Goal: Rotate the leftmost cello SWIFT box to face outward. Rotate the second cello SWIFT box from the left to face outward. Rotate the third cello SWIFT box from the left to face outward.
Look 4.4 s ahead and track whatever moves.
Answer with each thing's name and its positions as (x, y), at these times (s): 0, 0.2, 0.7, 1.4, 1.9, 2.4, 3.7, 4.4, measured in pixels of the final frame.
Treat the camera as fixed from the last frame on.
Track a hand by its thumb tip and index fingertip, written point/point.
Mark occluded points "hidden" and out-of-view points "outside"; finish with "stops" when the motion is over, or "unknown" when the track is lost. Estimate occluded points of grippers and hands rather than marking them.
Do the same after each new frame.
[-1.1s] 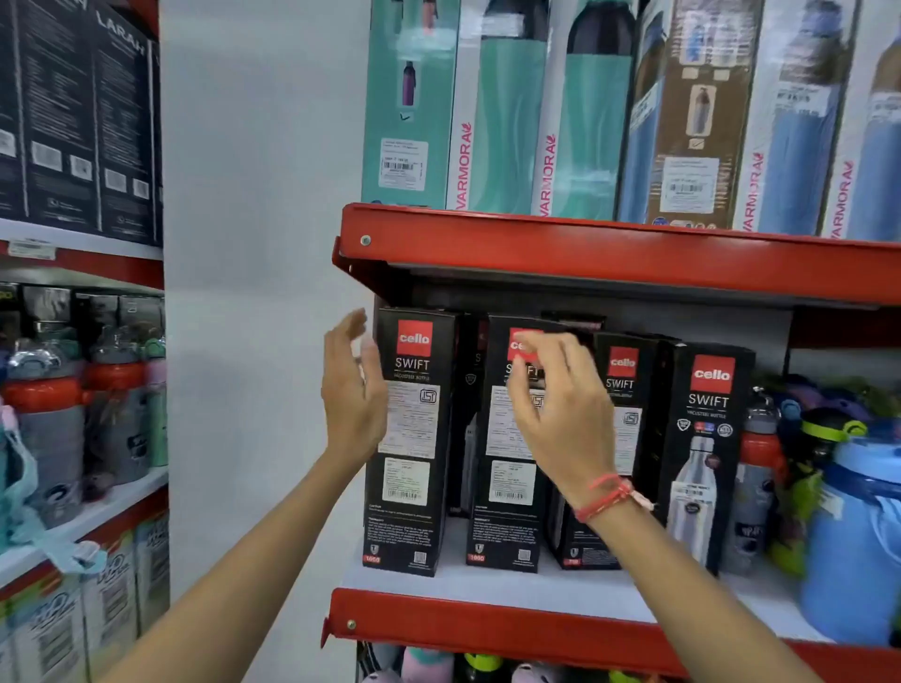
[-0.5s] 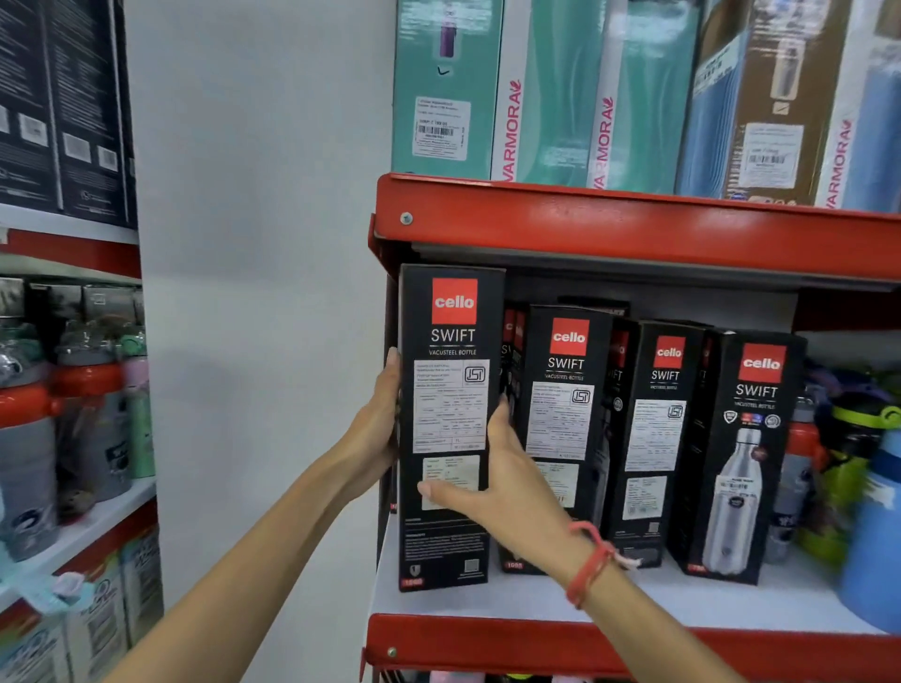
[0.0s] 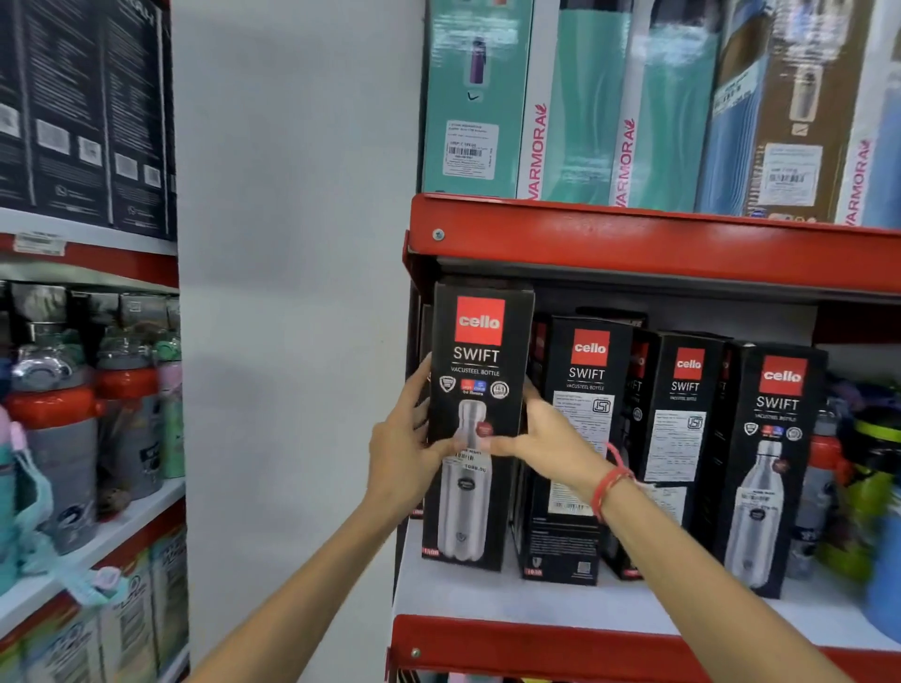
tall black cello SWIFT box: (473, 425) (471, 441) (478, 447) stops
tall black cello SWIFT box: (574, 448) (574, 448) (576, 446) (626, 476) (583, 445) stops
shorter black cello SWIFT box: (673, 453) (673, 453) (673, 453) (673, 453) (673, 453) (665, 453) (715, 450) (685, 461)
left hand: (471, 439)/(431, 357) (473, 447)/(429, 367) (464, 434)/(423, 384) (633, 494)/(590, 395) (585, 461)/(537, 379) (581, 443)/(548, 353) (727, 491)/(694, 378) (661, 475)/(631, 416)
right hand: (471, 445)/(493, 381) (477, 444)/(503, 383) (519, 445)/(618, 393) (665, 485)/(691, 367) (599, 446)/(627, 363) (645, 417)/(700, 372) (742, 454)/(762, 360) (711, 429)/(736, 383)

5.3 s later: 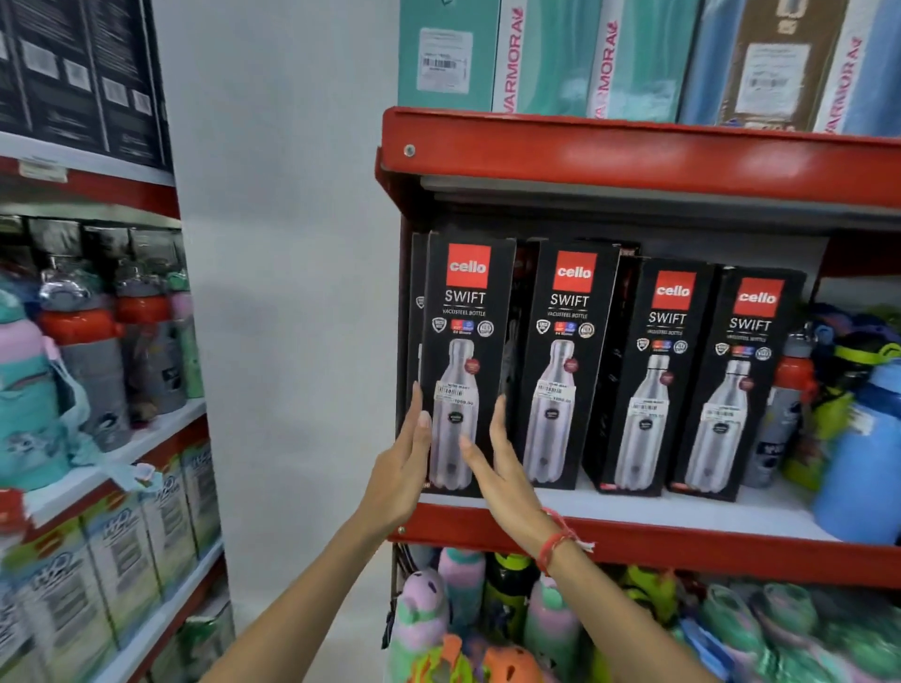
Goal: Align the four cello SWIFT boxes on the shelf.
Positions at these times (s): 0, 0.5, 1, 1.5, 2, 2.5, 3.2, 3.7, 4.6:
shorter black cello SWIFT box: (655, 376) (655, 376) (655, 376) (655, 376) (655, 376) (655, 378) (670, 394) stops
left hand: (429, 414)/(425, 375) (425, 444)/(417, 398) (552, 418)/(514, 396) (547, 455)/(522, 420) (570, 454)/(540, 417) (656, 432)/(620, 412) (684, 480)/(640, 445) (775, 463)/(734, 431) (771, 467)/(722, 457)
right hand: (460, 431)/(501, 387) (471, 465)/(504, 409) (567, 434)/(588, 406) (592, 471)/(599, 430) (631, 474)/(628, 437) (656, 450)/(676, 428) (699, 507)/(692, 460) (759, 467)/(754, 442) (793, 507)/(791, 448)

